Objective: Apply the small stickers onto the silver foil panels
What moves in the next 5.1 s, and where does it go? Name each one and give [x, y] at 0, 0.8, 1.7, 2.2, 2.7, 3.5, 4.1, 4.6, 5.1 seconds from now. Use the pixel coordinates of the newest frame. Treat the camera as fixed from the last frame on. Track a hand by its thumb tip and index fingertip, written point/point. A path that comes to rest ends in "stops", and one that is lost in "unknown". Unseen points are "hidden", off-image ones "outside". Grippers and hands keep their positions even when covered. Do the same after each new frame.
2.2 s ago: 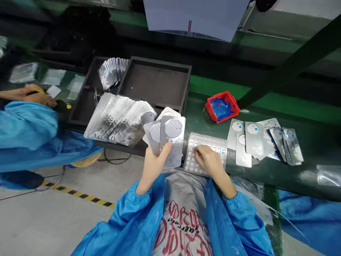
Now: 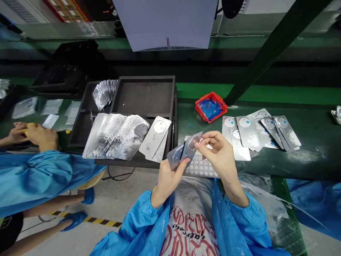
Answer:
silver foil panel: [191, 147] [172, 153] [175, 150] [175, 149] [181, 153] [163, 153] [147, 139] stops
silver foil panel: [175, 156] [155, 152] [160, 153] [158, 153] [162, 151] [146, 151] [125, 158] [173, 157] [175, 161]
left hand: [188, 158]/[187, 155] [172, 154]/[172, 151] [176, 152]/[177, 148] [176, 151]/[176, 148] [178, 154]/[180, 150] [163, 154]/[164, 157] [129, 148]/[139, 149] [178, 153]/[180, 157] [181, 155]/[182, 159]
right hand: [194, 143]/[201, 137] [172, 138]/[181, 143] [181, 138]/[181, 140] [180, 142]/[181, 144] [182, 140]/[187, 142] [159, 138]/[173, 143] [162, 128]/[159, 114] [182, 141]/[177, 143] [185, 148]/[180, 152]

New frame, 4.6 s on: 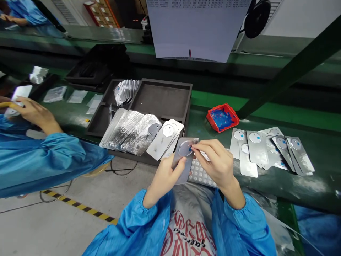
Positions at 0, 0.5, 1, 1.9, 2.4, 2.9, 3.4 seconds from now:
silver foil panel: [183, 160] [183, 164] [170, 156] [170, 155] [170, 155] [187, 163] [185, 160]
left hand: [188, 157]/[189, 161] [191, 159]/[191, 164] [177, 149]/[178, 148] [175, 147]/[176, 149] [175, 147]/[176, 147] [193, 156]/[192, 162] [191, 158]/[192, 163]
right hand: [194, 146]/[189, 147] [195, 154]/[190, 157] [225, 117]/[225, 113] [192, 163]/[193, 163] [193, 161]/[192, 165] [202, 154]/[205, 155] [195, 150]/[197, 152]

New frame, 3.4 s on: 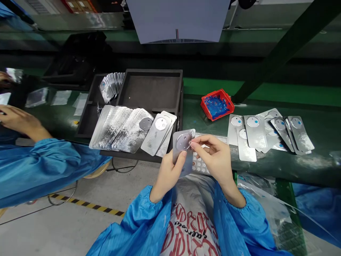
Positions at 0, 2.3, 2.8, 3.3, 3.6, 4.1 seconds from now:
silver foil panel: [183, 152] [160, 140] stops
stack of silver foil panels: [293, 134] [295, 133] [318, 131] [230, 141] [220, 140] [216, 160]
right hand: [190, 141]/[192, 142] [288, 142]/[300, 132] [311, 140]/[309, 133] [219, 156]/[218, 137] [210, 161]/[217, 140] [206, 175]/[200, 160]

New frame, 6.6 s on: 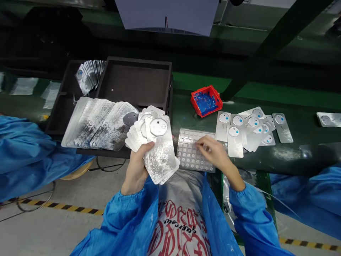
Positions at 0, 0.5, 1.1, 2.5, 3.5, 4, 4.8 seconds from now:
stack of silver foil panels: [155, 146] [162, 149] [170, 151] [180, 151] [154, 155] [178, 157] [167, 153]
right hand: [199, 142]/[195, 142] [189, 156]/[187, 157] [192, 141]/[195, 140] [193, 141]/[201, 138] [173, 133]/[167, 128] [199, 143]/[195, 146] [215, 114]/[215, 114]

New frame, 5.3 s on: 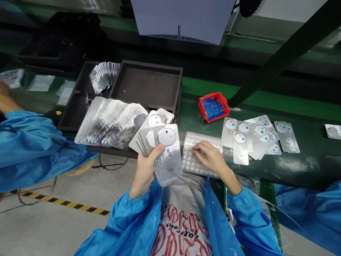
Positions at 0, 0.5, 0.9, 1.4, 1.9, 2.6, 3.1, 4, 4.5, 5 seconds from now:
stack of silver foil panels: [163, 151] [165, 152] [173, 154] [180, 154] [183, 153] [113, 155] [149, 153] [174, 153] [174, 154] [156, 156]
silver foil panel: hidden hidden hidden hidden hidden [177, 142] [171, 151] [188, 149] [189, 147] [163, 133]
left hand: [167, 142]/[159, 134] [169, 141]/[161, 134] [178, 145]/[171, 140] [190, 150]/[185, 146] [196, 150]/[195, 142] [112, 142]/[125, 135] [167, 148]/[161, 143] [191, 150]/[187, 148] [192, 152]/[186, 142] unknown
right hand: [196, 147]/[193, 148] [189, 155]/[190, 157] [197, 148]/[194, 150] [197, 144]/[198, 144] [197, 143]/[198, 145] [181, 125]/[189, 133] [176, 129]/[179, 139] [196, 136]/[195, 139] [195, 136]/[195, 139] [170, 113]/[180, 120]

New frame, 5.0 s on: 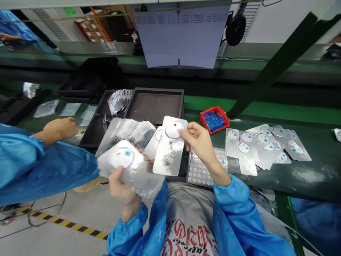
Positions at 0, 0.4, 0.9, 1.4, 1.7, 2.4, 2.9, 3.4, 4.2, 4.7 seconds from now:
stack of silver foil panels: [163, 167] [150, 169] [182, 169] [185, 171] [181, 171] [186, 171] [188, 173] [193, 166] [191, 167] [111, 172]
silver foil panel: [169, 146] [160, 141] stops
silver foil panel: hidden hidden hidden hidden hidden hidden hidden hidden [200, 164] [163, 139]
right hand: [175, 129]/[183, 133] [175, 142]/[172, 138] [197, 154]/[192, 156] [200, 160]/[197, 164] [216, 123]/[216, 123] [220, 173]/[217, 172] [219, 170]/[218, 171] [207, 155]/[208, 156] [201, 158]/[208, 156] [169, 128]/[178, 125]

